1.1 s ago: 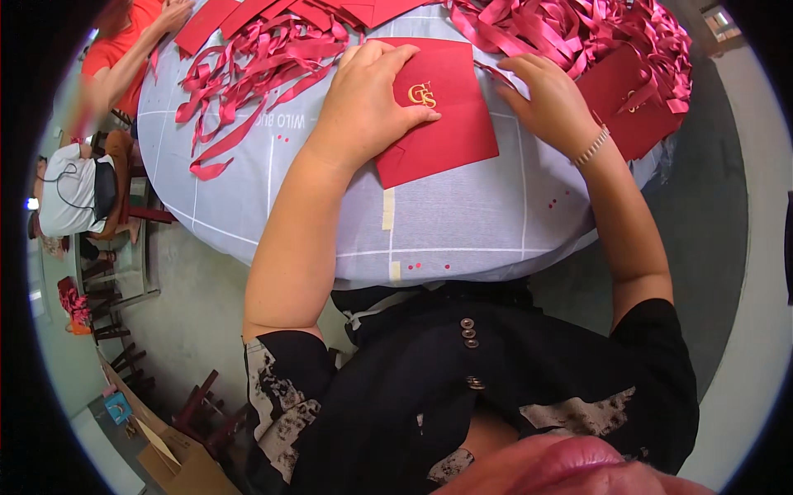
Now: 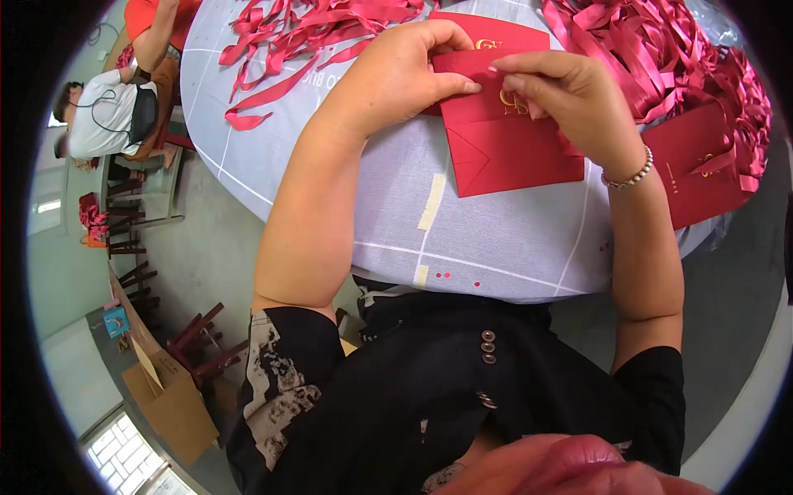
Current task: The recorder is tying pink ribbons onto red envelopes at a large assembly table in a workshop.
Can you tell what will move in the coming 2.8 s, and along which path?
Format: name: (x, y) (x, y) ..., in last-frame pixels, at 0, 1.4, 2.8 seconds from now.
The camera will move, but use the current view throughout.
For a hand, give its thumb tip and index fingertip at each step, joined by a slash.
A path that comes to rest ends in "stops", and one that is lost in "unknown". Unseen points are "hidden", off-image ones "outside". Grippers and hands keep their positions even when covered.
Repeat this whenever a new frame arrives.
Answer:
pink satin ribbon: (566, 141) (634, 157) (647, 160)
left hand: (470, 90)/(467, 59) (479, 89)/(481, 55) (479, 86)/(492, 59)

